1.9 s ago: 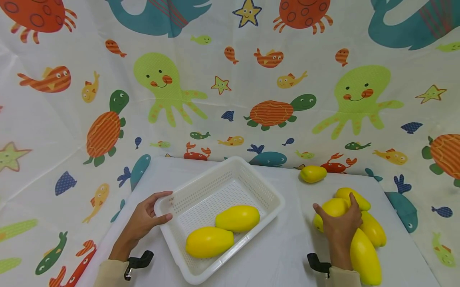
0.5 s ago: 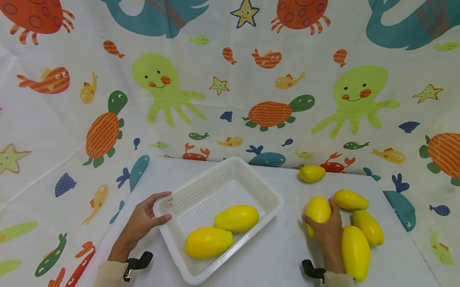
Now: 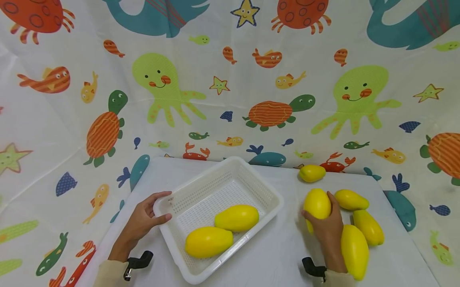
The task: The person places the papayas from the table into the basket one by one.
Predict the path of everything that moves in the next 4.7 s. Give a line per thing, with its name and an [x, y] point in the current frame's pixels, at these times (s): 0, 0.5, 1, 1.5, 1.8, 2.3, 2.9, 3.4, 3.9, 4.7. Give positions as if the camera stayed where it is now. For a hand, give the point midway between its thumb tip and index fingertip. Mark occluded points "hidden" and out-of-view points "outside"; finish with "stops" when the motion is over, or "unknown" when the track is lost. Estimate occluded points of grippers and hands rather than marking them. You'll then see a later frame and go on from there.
yellow papaya: [317, 209] [311, 194] [288, 187] [279, 183] [274, 180] [266, 178] [256, 181] [252, 185] [249, 189] [247, 199]
right hand: [315, 203] [306, 187] [281, 180] [271, 178] [266, 177] [258, 175] [247, 178] [242, 183] [240, 188] [239, 194]

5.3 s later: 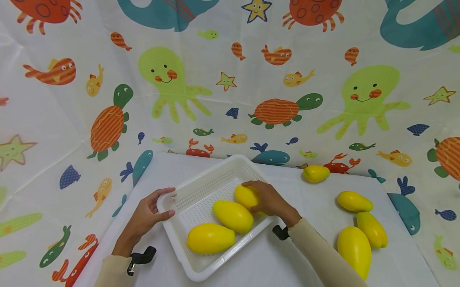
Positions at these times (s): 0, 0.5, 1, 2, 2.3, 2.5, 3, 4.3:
right hand: [241, 199] [242, 198] [250, 193] [287, 189] [298, 194] [305, 198] [322, 207] [350, 239]

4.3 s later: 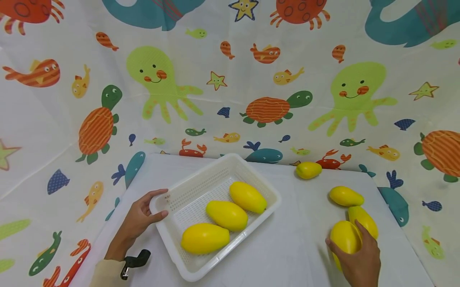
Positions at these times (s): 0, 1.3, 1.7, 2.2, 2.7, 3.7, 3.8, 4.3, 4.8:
yellow papaya: [345, 245] [331, 241] [326, 236] [323, 229] [319, 223] [302, 209] [299, 208] [285, 201] [266, 197]
right hand: [342, 233] [328, 234] [322, 229] [318, 221] [314, 215] [295, 200] [292, 199] [278, 196] [258, 193]

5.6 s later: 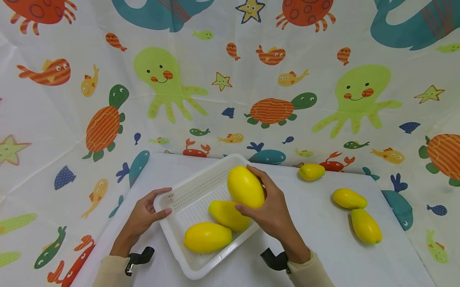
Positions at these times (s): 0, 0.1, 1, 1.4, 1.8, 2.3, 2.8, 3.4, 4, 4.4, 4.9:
yellow papaya: [247, 189] [243, 189] [221, 186] [214, 185] [206, 183] [198, 186] [191, 191] [186, 197] [185, 199] stops
right hand: [237, 186] [234, 186] [210, 183] [203, 182] [196, 179] [187, 182] [180, 187] [176, 193] [175, 196] stops

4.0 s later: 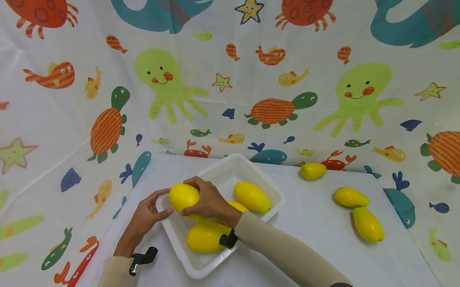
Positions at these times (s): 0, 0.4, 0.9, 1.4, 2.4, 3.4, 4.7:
yellow papaya: [187, 201] [186, 201] [184, 202] [187, 207] [192, 212] stops
right hand: [177, 198] [176, 199] [175, 199] [176, 207] [181, 212] [180, 210] [190, 172]

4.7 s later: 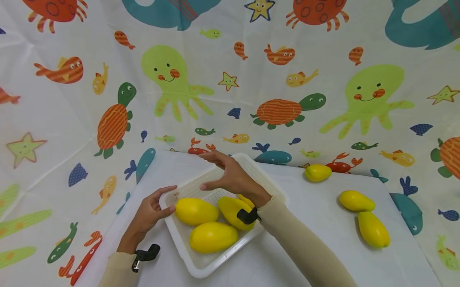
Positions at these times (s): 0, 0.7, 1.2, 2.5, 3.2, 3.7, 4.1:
right hand: [195, 171] [224, 155] [249, 148] [293, 142] [307, 148] [311, 154] [312, 159]

